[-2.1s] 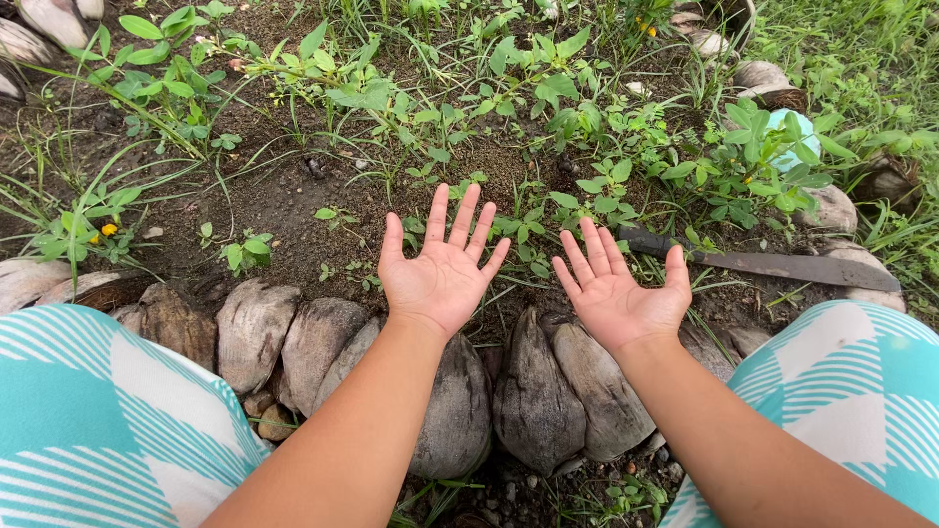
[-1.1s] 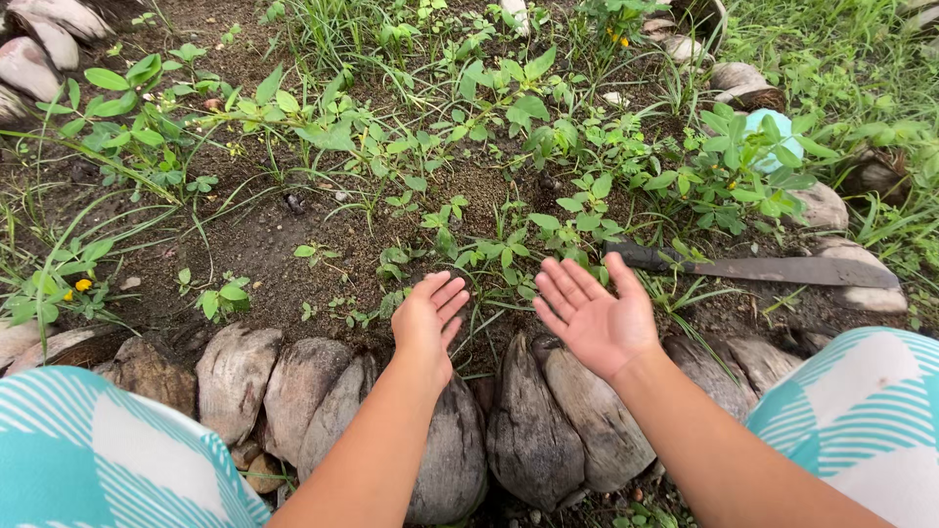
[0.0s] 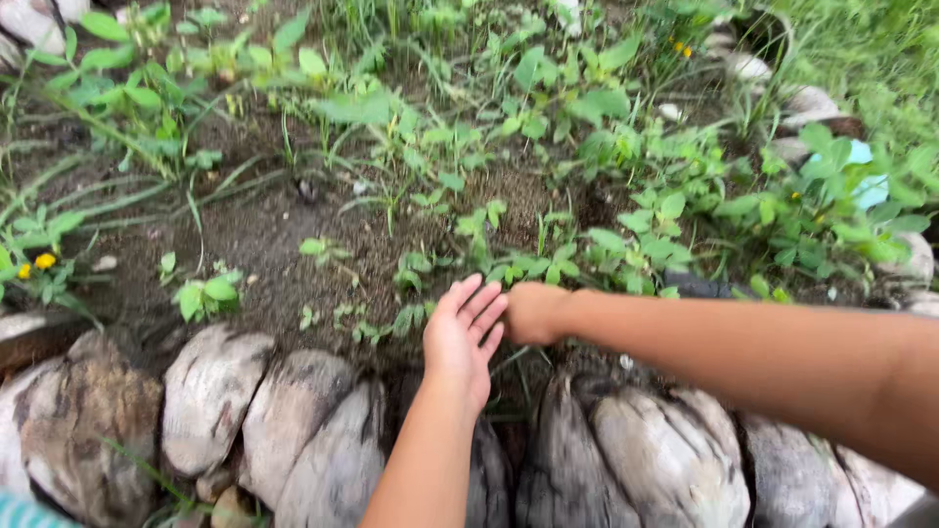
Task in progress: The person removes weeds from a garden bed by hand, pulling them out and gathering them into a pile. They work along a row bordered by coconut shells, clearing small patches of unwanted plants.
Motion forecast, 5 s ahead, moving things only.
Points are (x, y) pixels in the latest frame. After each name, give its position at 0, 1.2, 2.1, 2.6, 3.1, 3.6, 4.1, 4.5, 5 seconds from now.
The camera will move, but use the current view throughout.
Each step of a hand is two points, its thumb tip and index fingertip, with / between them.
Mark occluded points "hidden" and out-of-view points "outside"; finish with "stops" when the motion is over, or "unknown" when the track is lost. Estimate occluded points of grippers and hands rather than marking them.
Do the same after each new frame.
black-handled machete: (712, 290) (712, 290) (712, 290) (712, 290) (712, 290) (712, 290) (785, 255) (903, 236) (698, 227)
tall weed with pale-backed leaves: (359, 109) (359, 109) (359, 109) (359, 109) (326, 178) (345, 217) (355, 253) (365, 288) (380, 342)
left hand: (458, 282)/(480, 273) (497, 279)/(491, 265) (520, 271)/(515, 237) (483, 224)/(497, 204) (398, 219)/(387, 218) (413, 225)/(398, 222) (416, 220)/(406, 226) (419, 207)/(412, 228) (447, 226)/(448, 245)
right hand: (513, 332)/(525, 328) (604, 463)/(568, 389) (501, 374)/(546, 373) (498, 225)/(510, 241) (728, 218)/(722, 232) (707, 236)/(706, 254) (750, 247)/(735, 250) (830, 267)/(831, 274) (728, 317)/(763, 294)

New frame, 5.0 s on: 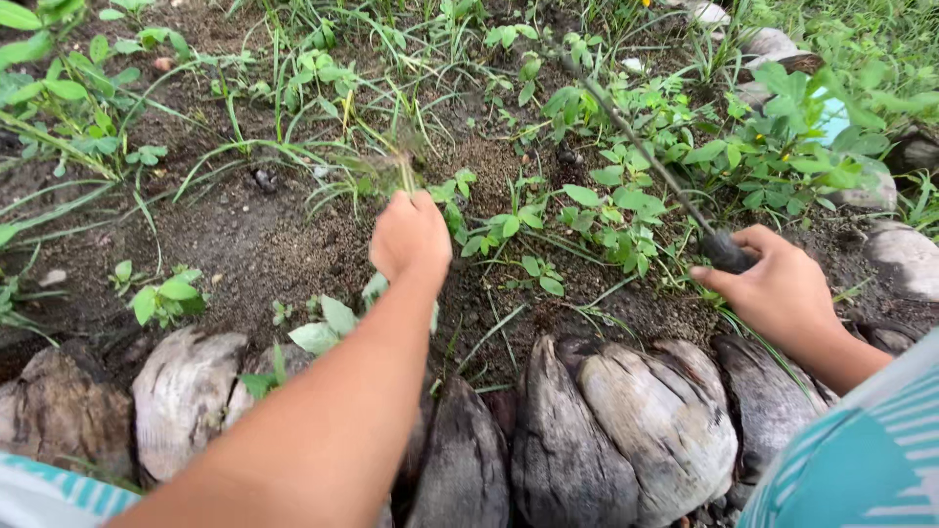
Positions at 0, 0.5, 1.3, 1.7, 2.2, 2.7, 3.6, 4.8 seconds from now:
black-handled machete: (672, 188) (923, 299) (804, 261) (789, 293) stops
tall weed with pale-backed leaves: (345, 311) (522, 306) (543, 295) (513, 283) (449, 320) (426, 277) stops
left hand: (416, 193)/(419, 214) (591, 207)/(574, 221) (604, 235)/(585, 244) (490, 221)/(471, 237) (416, 251)/(361, 235) (545, 262)/(534, 239) (534, 279)/(533, 278) (464, 251)/(472, 254)
right hand: (701, 278)/(735, 254) (816, 359)/(854, 369) (718, 293)/(736, 315) (573, 119)/(573, 149) (619, 177)/(618, 180) (550, 241)/(581, 207) (514, 253)/(515, 265) (547, 226)/(507, 260)

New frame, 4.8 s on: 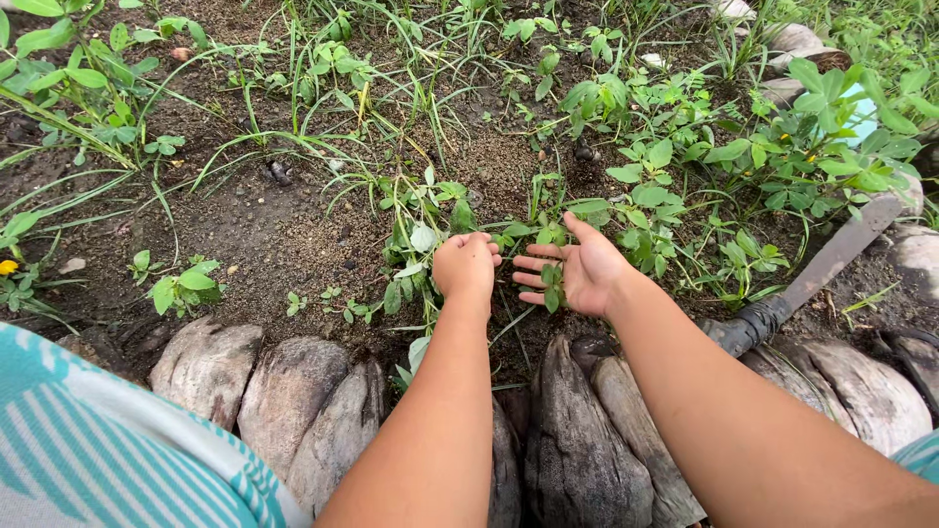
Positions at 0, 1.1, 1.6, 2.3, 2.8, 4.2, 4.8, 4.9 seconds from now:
small leafy seedling: (516, 235) (516, 235) (516, 235) (540, 213) (514, 113) (460, 194) stops
left hand: (481, 238)/(489, 242) (511, 232)/(498, 242) (482, 224)/(480, 228) (533, 234)/(523, 214) (536, 157)/(536, 163) (527, 194)/(519, 193) (533, 230)/(513, 228) (519, 228)/(512, 232)
right hand: (569, 213)/(526, 249) (531, 247)/(538, 263) (580, 220)/(575, 215) (556, 228)/(561, 215) (580, 207)/(580, 219) (568, 208)/(582, 213) (596, 201)/(605, 196) (587, 201)/(594, 201)

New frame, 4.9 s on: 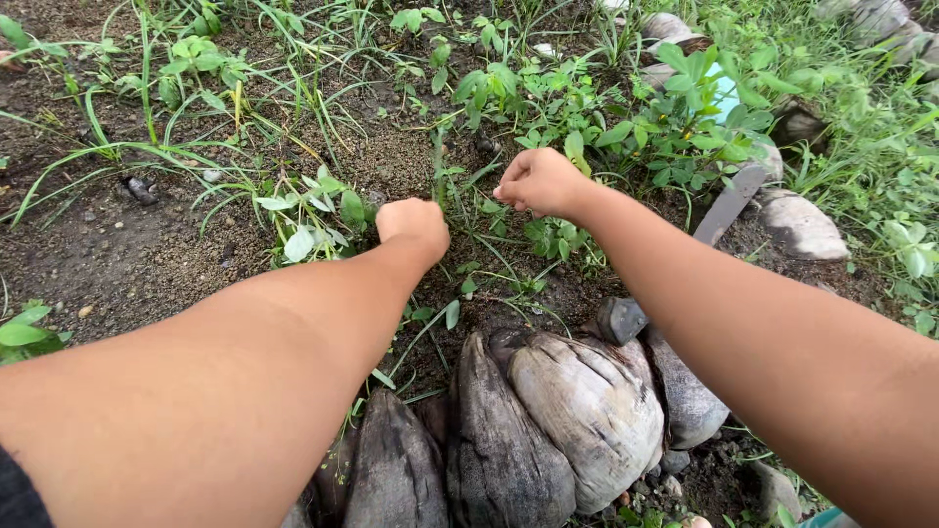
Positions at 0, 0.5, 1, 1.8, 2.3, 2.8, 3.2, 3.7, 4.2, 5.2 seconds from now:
branching weed with oval leaves: (524, 159) (524, 159) (524, 159) (524, 159) hidden hidden hidden (544, 165) (591, 156) (493, 167)
left hand: (433, 229)/(427, 234) (436, 225)/(434, 230) (403, 197)/(382, 218) (454, 256)/(420, 233) (427, 259)/(427, 253) (397, 192)/(396, 213) (464, 266)/(426, 240) (427, 253)/(429, 255) (422, 180)/(395, 168) (484, 199)/(485, 197)
right hand: (495, 196)/(503, 195) (462, 220)/(482, 220) (476, 217)/(488, 214) (480, 201)/(491, 210) (483, 122)/(493, 135) (450, 148)/(449, 162) (495, 114)/(500, 121) (559, 212)/(567, 203) (563, 190)/(573, 203) (613, 183)/(610, 185)

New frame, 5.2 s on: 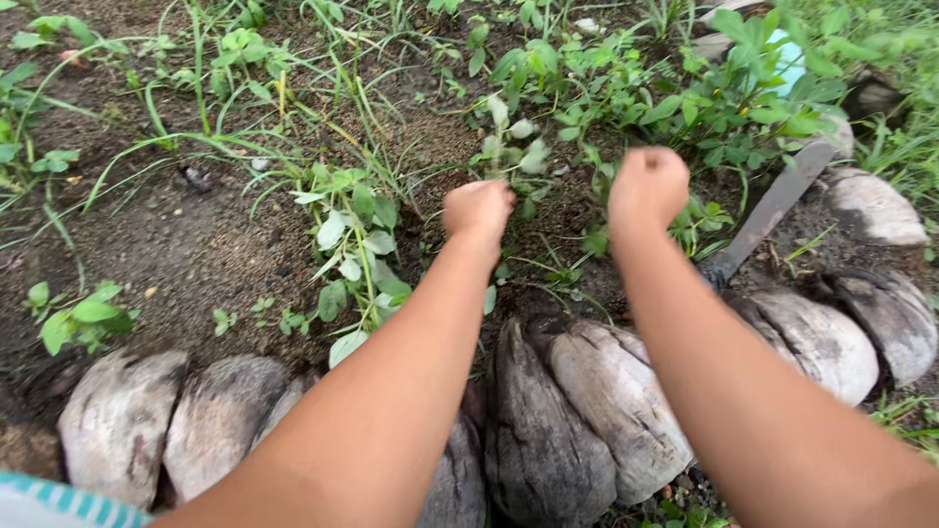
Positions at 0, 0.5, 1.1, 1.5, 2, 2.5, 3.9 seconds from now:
branching weed with oval leaves: (511, 144) (535, 146) (460, 169) stops
short bushy weed: (704, 217) (704, 217) (656, 219) (658, 190) (583, 166) (549, 220) (537, 178)
left hand: (504, 180)/(505, 179) (535, 201)/(513, 178) (563, 164)/(546, 155) (578, 195)/(562, 176) (554, 180)/(537, 185) (459, 186)/(459, 193) (473, 216)/(427, 194)
right hand: (631, 158)/(628, 161) (646, 250)/(677, 262) (672, 232)/(672, 244) (670, 199)/(666, 213) (583, 191)/(582, 201) (571, 144)/(559, 175) (607, 151)/(606, 158)

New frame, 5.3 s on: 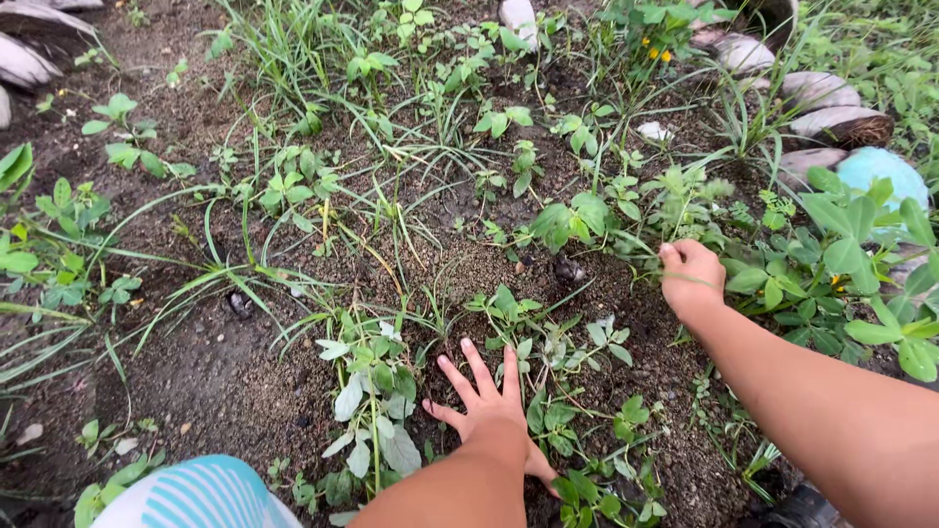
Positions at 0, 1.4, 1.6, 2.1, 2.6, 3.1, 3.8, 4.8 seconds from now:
feathery-leaved weed: (684, 205) (511, 232) (511, 232) (511, 232) (511, 232) (511, 232) (511, 232) hidden
weed with broad drooping leaves: (572, 221) (572, 221) (572, 221) (572, 221) (572, 221) (572, 221) (572, 221) (517, 159)
small leafy sprig: hidden (618, 190) (599, 182) (651, 209) (564, 337) stops
gray-green leafy weed: hidden (706, 263) (706, 263) (706, 263) (712, 253) (715, 248) (599, 255) (599, 255)
right hand: (665, 249)/(667, 255) (583, 247)/(605, 209) (599, 205)/(605, 207) (644, 222)/(633, 231) (619, 196)/(645, 212) (623, 238)/(630, 240) (650, 214)/(661, 203) (517, 170)/(502, 190)

